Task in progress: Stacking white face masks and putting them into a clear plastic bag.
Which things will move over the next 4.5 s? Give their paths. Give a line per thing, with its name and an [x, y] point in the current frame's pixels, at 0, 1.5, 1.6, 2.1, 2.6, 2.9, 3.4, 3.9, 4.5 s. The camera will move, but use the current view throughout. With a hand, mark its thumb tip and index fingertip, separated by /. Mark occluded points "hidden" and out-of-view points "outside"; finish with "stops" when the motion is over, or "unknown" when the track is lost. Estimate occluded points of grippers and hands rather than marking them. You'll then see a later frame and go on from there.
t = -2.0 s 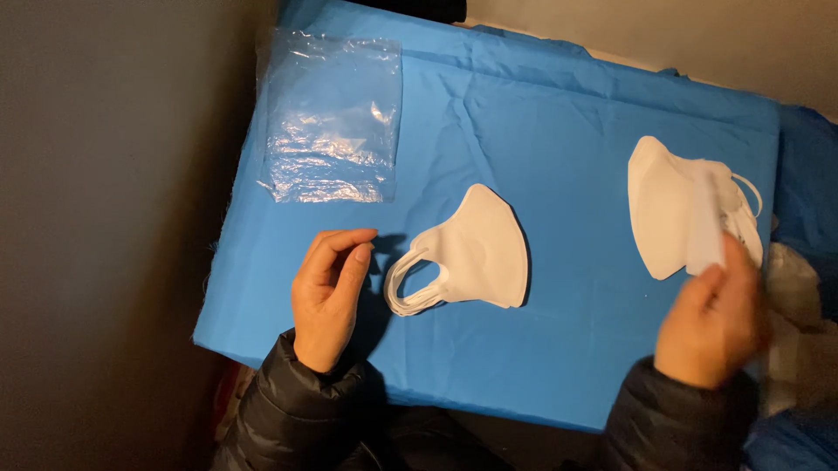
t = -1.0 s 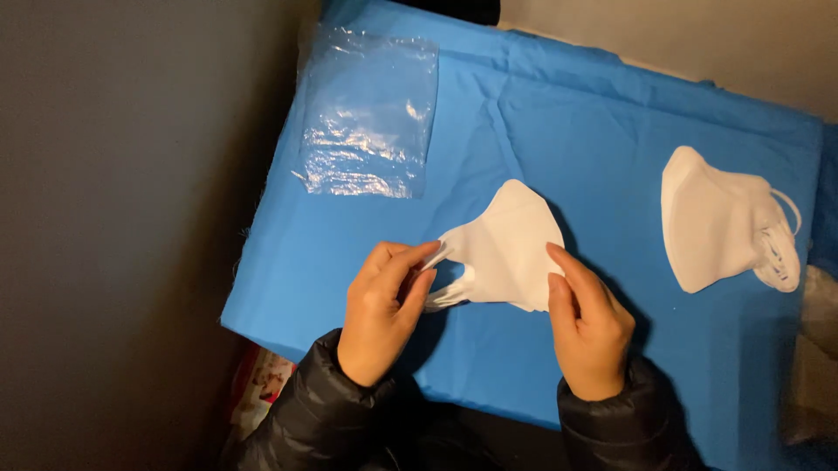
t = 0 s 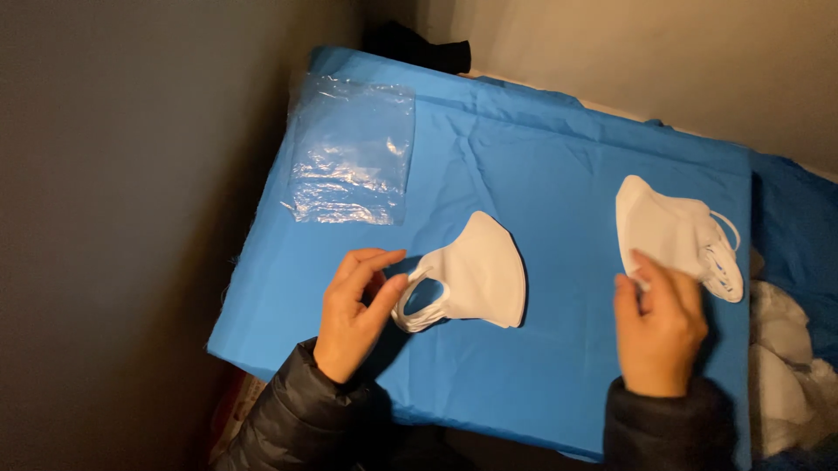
white face mask: [664, 233] [658, 236] [658, 235] [665, 237] [718, 258] [567, 295] [492, 258] [483, 260] [481, 260]
left hand: [404, 283]/[404, 258] [398, 280]/[402, 260] [399, 280]/[401, 260] [400, 282]/[405, 260] [395, 284]/[400, 260] [469, 346]/[434, 233] [417, 286]/[419, 254] [416, 285]/[418, 255] [412, 283]/[423, 260]
right hand: [624, 282]/[636, 254] [628, 287]/[651, 256] [629, 287]/[653, 255] [636, 290]/[659, 266] [730, 311]/[765, 278] [608, 352]/[658, 300] [528, 288]/[537, 256] [521, 288]/[517, 260] [519, 284]/[510, 262]

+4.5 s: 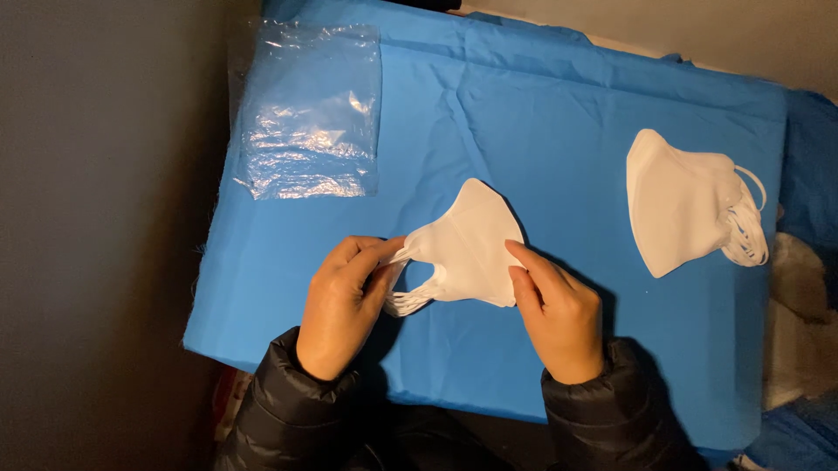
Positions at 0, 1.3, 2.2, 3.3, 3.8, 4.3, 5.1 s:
white face mask: [677, 201] [719, 217] [477, 240] [470, 243] stops
left hand: [395, 271]/[406, 245] [388, 276]/[385, 238] [395, 269]/[398, 235] [397, 270]/[394, 239] [388, 267]/[387, 245] stops
right hand: [517, 265]/[507, 242] [737, 269]/[744, 252] [531, 255]/[530, 224] [570, 248]/[585, 219] [632, 248]/[678, 211] [645, 252]/[678, 221] [631, 213]/[669, 187]

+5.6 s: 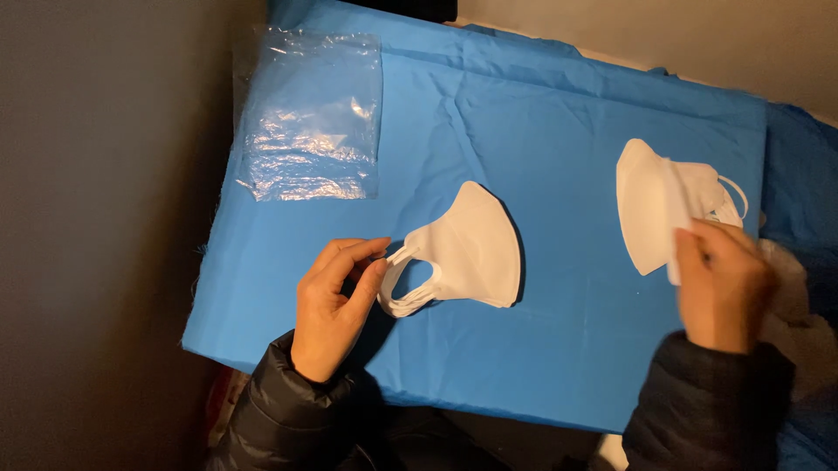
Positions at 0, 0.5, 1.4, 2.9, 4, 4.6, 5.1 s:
white face mask: [681, 216] [611, 276] [474, 247] [478, 248] hidden hidden hidden
white face mask: [649, 204] [649, 204] [649, 204] [678, 203] [481, 248] stops
left hand: [386, 269]/[388, 247] [455, 330]/[432, 232] [403, 279]/[399, 242] [394, 274]/[387, 239] [402, 275]/[403, 238] [402, 284]/[404, 244] [402, 275]/[390, 235]
right hand: [685, 238]/[694, 227] [660, 324]/[638, 276] [521, 260]/[498, 239] [654, 247]/[664, 231] [530, 268]/[534, 229] [522, 267]/[504, 244] [570, 262]/[569, 239]

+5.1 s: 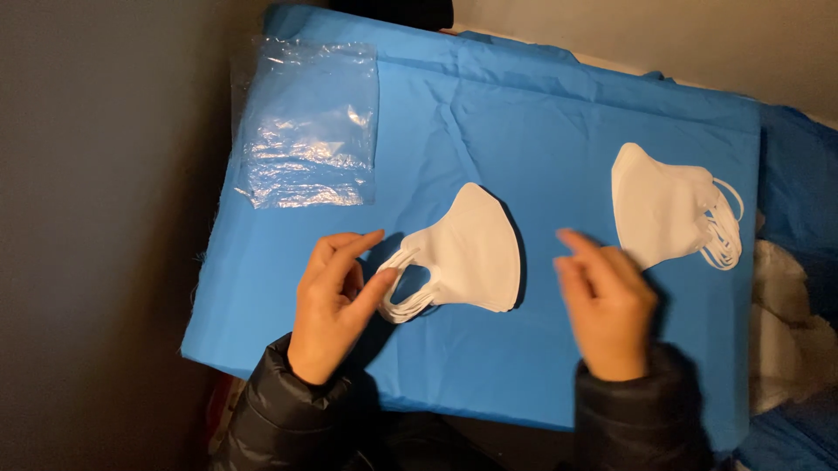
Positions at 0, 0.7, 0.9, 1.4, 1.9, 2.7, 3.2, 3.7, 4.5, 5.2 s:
white face mask: [657, 205] [657, 205] [676, 202] [547, 282] [476, 244] [462, 253] stops
white face mask: hidden hidden [655, 200] [655, 200] [655, 200] [655, 200] [655, 200] [655, 200] [655, 200] [636, 210]
left hand: [395, 272]/[383, 233] [383, 270]/[380, 239] [382, 271]/[379, 240] [440, 322]/[415, 227] [397, 272]/[401, 237] [409, 282]/[398, 235] [394, 262]/[395, 236] [403, 251]/[406, 231] [401, 254]/[402, 232] [392, 285]/[390, 249]
right hand: [561, 258]/[560, 235] [632, 243]/[656, 212] [682, 249]/[700, 205] [600, 339]/[645, 282] [523, 269]/[526, 235] [546, 263]/[543, 232] [614, 239]/[634, 209] [621, 222]/[647, 197] [614, 225]/[635, 205] [649, 244]/[654, 214]

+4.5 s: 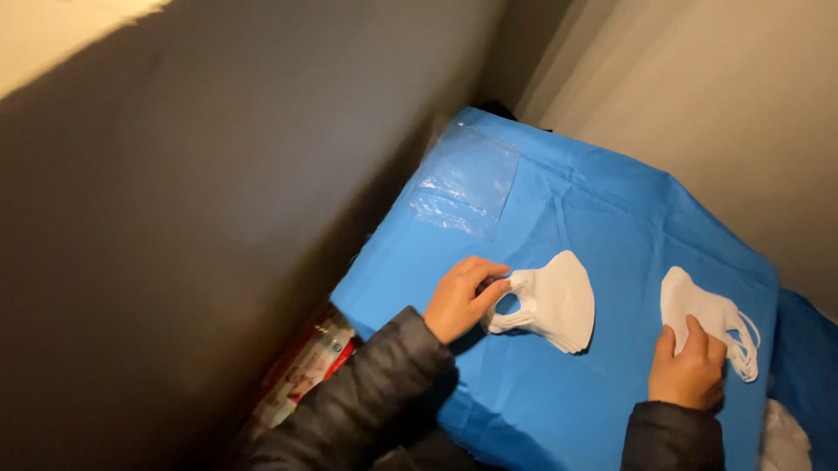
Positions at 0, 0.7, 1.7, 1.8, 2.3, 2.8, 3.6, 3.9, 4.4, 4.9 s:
white face mask: [694, 307] [697, 314] [703, 308] [703, 308] [699, 320] [653, 352] [561, 298] stops
white face mask: hidden hidden hidden hidden [712, 260] [712, 260] [712, 260] [712, 260] [712, 260] [707, 285]
left hand: [505, 286]/[506, 271] [495, 304]/[500, 278] [489, 305]/[492, 280] [487, 304]/[492, 281] [486, 305]/[492, 279] [538, 329]/[531, 243] [496, 309]/[506, 280] [485, 310]/[500, 281] [491, 301]/[493, 273] [471, 305]/[476, 308]
right hand: [669, 332]/[690, 320] [702, 352]/[709, 328] [665, 347]/[688, 317] [663, 349]/[686, 317] [705, 356]/[709, 332] [605, 298]/[566, 280] [581, 333]/[578, 307] [578, 337]/[573, 312] [671, 351]/[708, 325] [688, 356]/[701, 340]

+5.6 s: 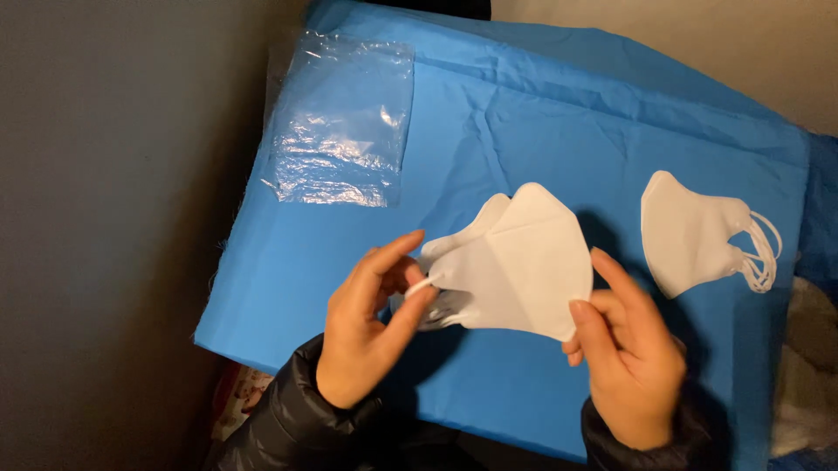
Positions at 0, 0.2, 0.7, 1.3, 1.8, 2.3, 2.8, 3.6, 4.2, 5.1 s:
white face mask: [526, 264] [507, 257] [491, 261] [495, 262] [495, 262] [495, 262] [495, 262] hidden hidden hidden
white face mask: [687, 234] [687, 234] [687, 234] [687, 234] [682, 224] [725, 228] [539, 283] [495, 261] stops
left hand: [433, 296]/[424, 238] [424, 278]/[426, 245] [414, 286]/[417, 246] [415, 281]/[408, 246] [414, 280]/[407, 247] [414, 282]/[407, 248] [455, 324]/[442, 250] [424, 287]/[424, 245] stops
right hand: [573, 313]/[594, 261] [554, 294]/[562, 254] [535, 289]/[524, 259] [642, 267]/[687, 234] [660, 263]/[684, 234] [726, 278]/[766, 229] [581, 339]/[618, 291] [540, 282]/[540, 249] [552, 284]/[548, 252] [675, 265]/[690, 229]

